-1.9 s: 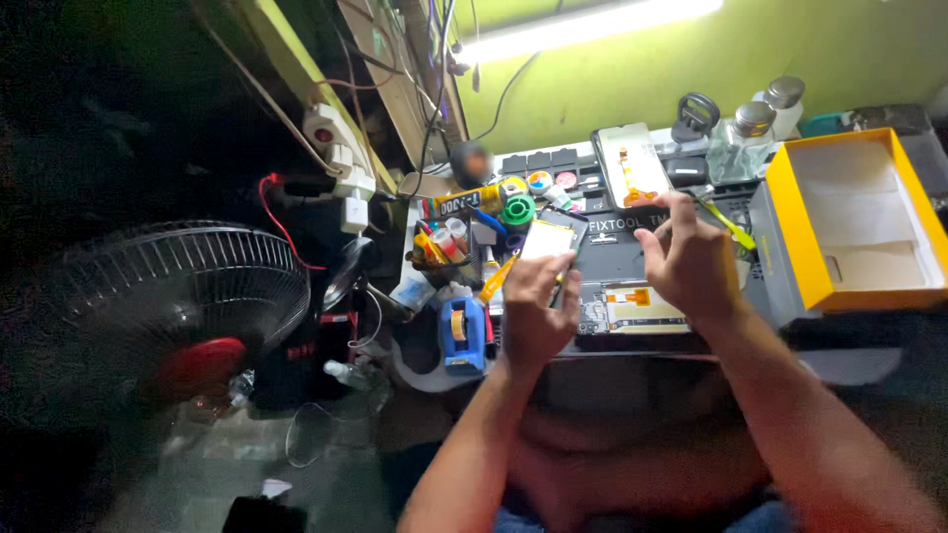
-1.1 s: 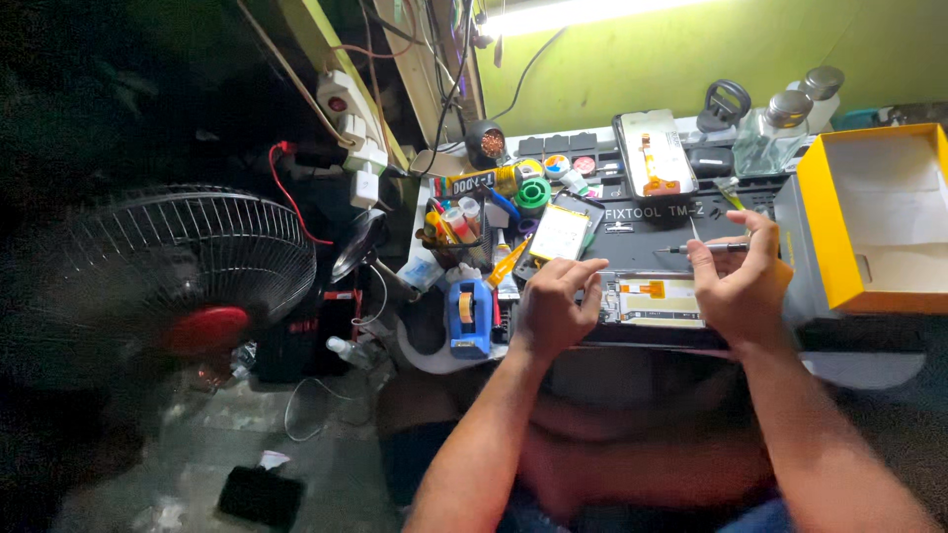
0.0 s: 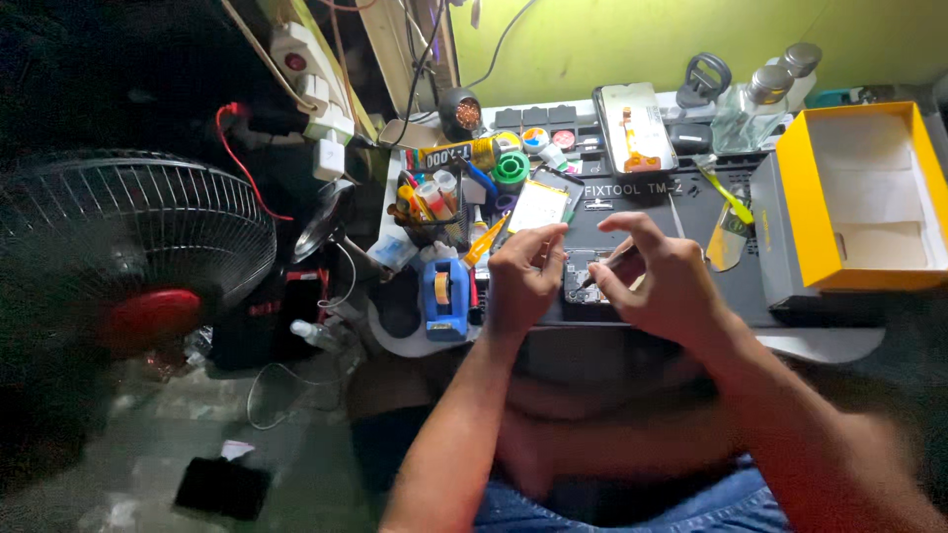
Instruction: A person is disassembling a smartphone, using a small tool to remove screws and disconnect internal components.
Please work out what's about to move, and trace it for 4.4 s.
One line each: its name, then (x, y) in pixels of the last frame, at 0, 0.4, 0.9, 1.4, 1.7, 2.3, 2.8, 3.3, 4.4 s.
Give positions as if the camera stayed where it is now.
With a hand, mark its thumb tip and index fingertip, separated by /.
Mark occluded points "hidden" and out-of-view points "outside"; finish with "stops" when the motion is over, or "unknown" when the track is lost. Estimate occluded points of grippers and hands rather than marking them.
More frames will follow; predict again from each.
black precision screwdriver: (618, 255) (593, 262) (581, 261) (569, 261) (572, 260) (578, 258) (579, 254) (594, 266) (598, 270)
left hand: (558, 238)/(567, 228) (560, 242)/(567, 232) (564, 247)/(566, 236) (538, 224)/(550, 212) (540, 231)/(548, 218) (558, 281)/(563, 275) (566, 296)/(566, 285) (572, 301)/(571, 293) (574, 300)/(571, 295)
right hand: (596, 273)/(599, 229) (581, 278)/(569, 239) (565, 278)/(560, 254) (567, 277)/(565, 254) (568, 275)/(567, 244) (574, 278)/(564, 244) (572, 274)/(560, 236) (578, 278)/(571, 215) (586, 283)/(586, 253)

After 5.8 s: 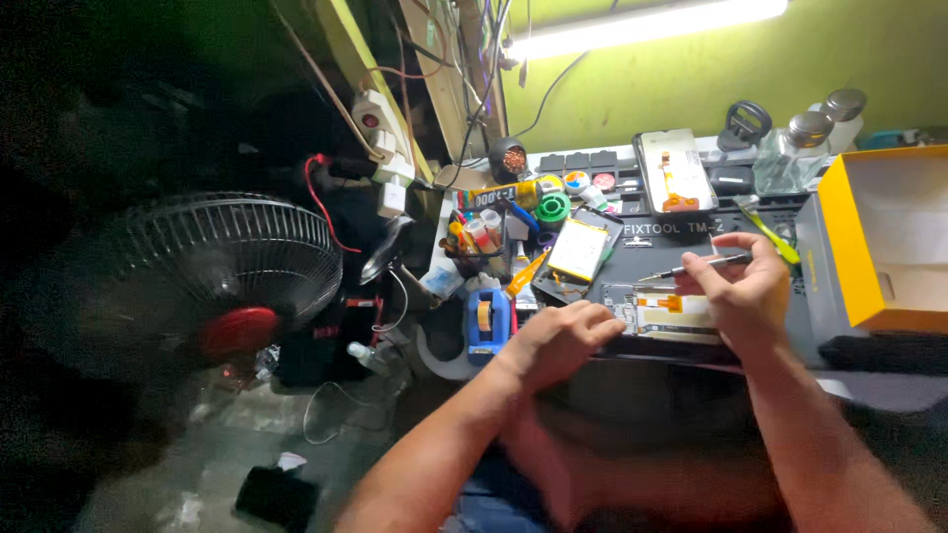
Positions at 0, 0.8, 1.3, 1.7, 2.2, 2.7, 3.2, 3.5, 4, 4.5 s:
black precision screwdriver: (699, 266) (709, 264) (746, 258) (745, 258) (665, 286) (630, 281) hidden hidden hidden hidden
left hand: (594, 333)/(614, 329) (616, 334)/(629, 328) (635, 250)/(642, 248) (634, 232)/(650, 231) (585, 297)/(594, 274) (593, 307)/(597, 284) (594, 298)/(600, 290) (593, 300)/(598, 294) (597, 307)/(597, 304) (600, 308)/(598, 306)
right hand: (682, 256)/(709, 243) (695, 248)/(724, 239) (736, 239)/(766, 237) (745, 240)/(771, 238) (647, 288)/(664, 257) (615, 291)/(615, 259) (602, 287)/(602, 275) (600, 287)/(602, 275) (598, 289)/(604, 273) (593, 287)/(594, 270)

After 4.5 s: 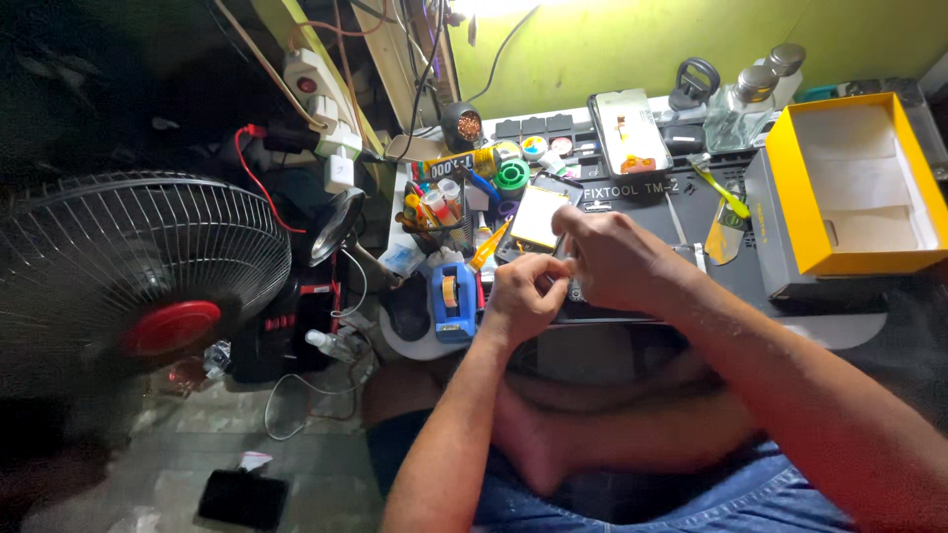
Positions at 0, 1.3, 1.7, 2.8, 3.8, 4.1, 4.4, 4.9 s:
black precision screwdriver: hidden hidden (593, 239) (687, 191) (586, 260) hidden hidden hidden
left hand: (569, 279)/(568, 277) (560, 283)/(567, 280) (578, 290)/(575, 277) (593, 208)/(609, 191) (571, 287)/(572, 273) stops
right hand: (563, 258)/(563, 241) (564, 263)/(565, 236) (576, 253)/(584, 228) (668, 185)/(693, 172) (575, 265)/(582, 252) (570, 265)/(573, 245) (571, 260)/(574, 241) (573, 264)/(574, 238)

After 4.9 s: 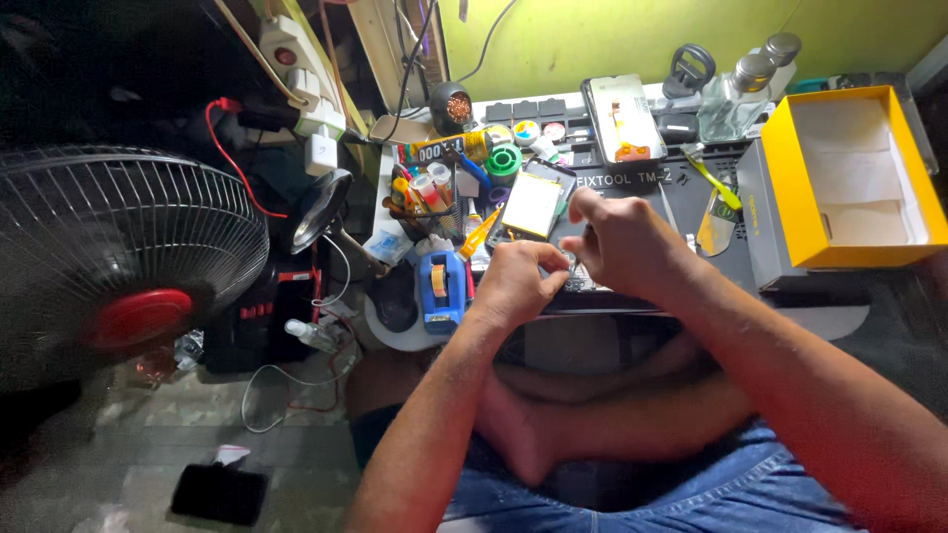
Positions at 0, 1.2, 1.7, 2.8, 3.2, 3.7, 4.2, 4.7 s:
black precision screwdriver: hidden (704, 171) (689, 187) (699, 229) stops
left hand: (564, 276)/(568, 266) (593, 195)/(603, 198) (578, 201)/(596, 186) (569, 303)/(577, 210) (572, 299)/(566, 200) (571, 301)/(574, 204) (574, 304)/(576, 221) (570, 299)/(575, 223)
right hand: (569, 252)/(571, 225) (697, 176)/(708, 167) (710, 196)/(716, 194) (607, 288)/(589, 245) (605, 287)/(586, 246) (610, 278)/(598, 250) (626, 332)/(593, 286) (638, 343)/(598, 284)

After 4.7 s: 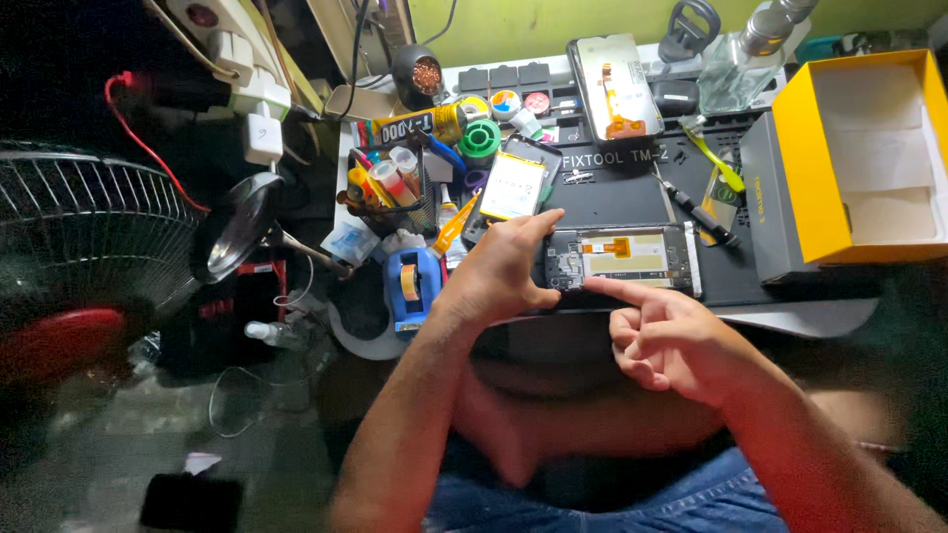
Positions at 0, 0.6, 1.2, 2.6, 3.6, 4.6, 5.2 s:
opened smartphone: (622, 261) (622, 261) (610, 253) (582, 241) (573, 261) (580, 262) (580, 269)
black motherboard cover plate: (563, 262) (560, 256) (517, 246) hidden (518, 191) stops
left hand: (556, 299)/(561, 212) (564, 297)/(575, 217) (557, 288)/(541, 228) (578, 201)/(581, 188) (529, 196)/(582, 177) (550, 213)/(589, 190) (553, 218)/(585, 189)
right hand: (634, 352)/(588, 281) (656, 339)/(582, 278) (627, 256)/(627, 217) (578, 237)/(597, 194) (612, 190)/(603, 183) (581, 236)/(573, 224) (576, 232)/(574, 231)

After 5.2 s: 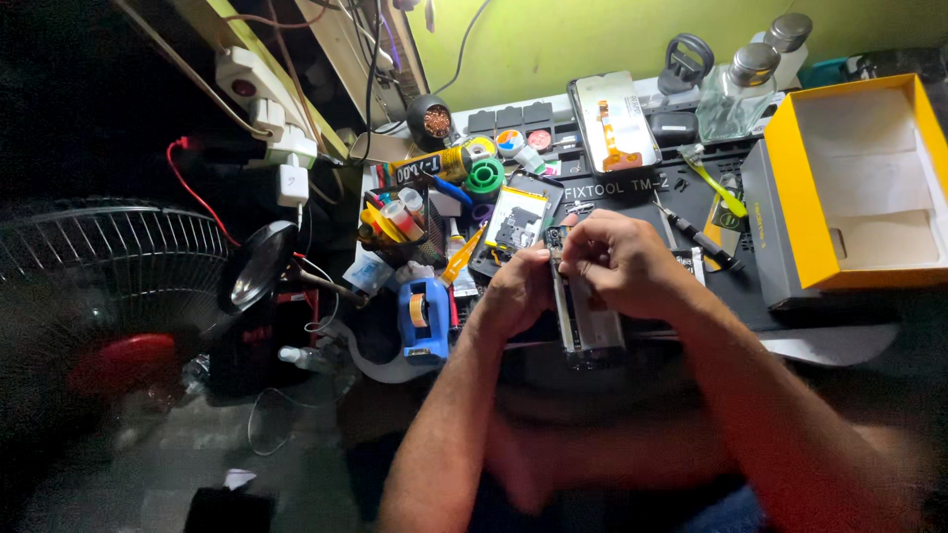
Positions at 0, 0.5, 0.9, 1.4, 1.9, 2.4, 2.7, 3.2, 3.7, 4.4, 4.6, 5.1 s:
left hand: (550, 252)/(582, 223) (559, 257)/(583, 213) (558, 257)/(578, 212) (558, 261)/(575, 216) (563, 267)/(580, 219) (562, 263)/(577, 214) (563, 268)/(581, 216) (565, 273)/(584, 225) (569, 273)/(588, 223) (560, 266)/(574, 208) (555, 259)/(564, 219) (560, 267)/(568, 214)
right hand: (570, 265)/(567, 264) (590, 276)/(577, 259) (603, 270)/(594, 257) (594, 269)/(589, 264) (595, 266)/(597, 266) (593, 282)/(592, 278) (600, 291)/(590, 280) (604, 272)/(602, 229) (604, 286)/(605, 236) (658, 220)/(643, 199) (718, 188)/(699, 173) (706, 214)/(695, 203)

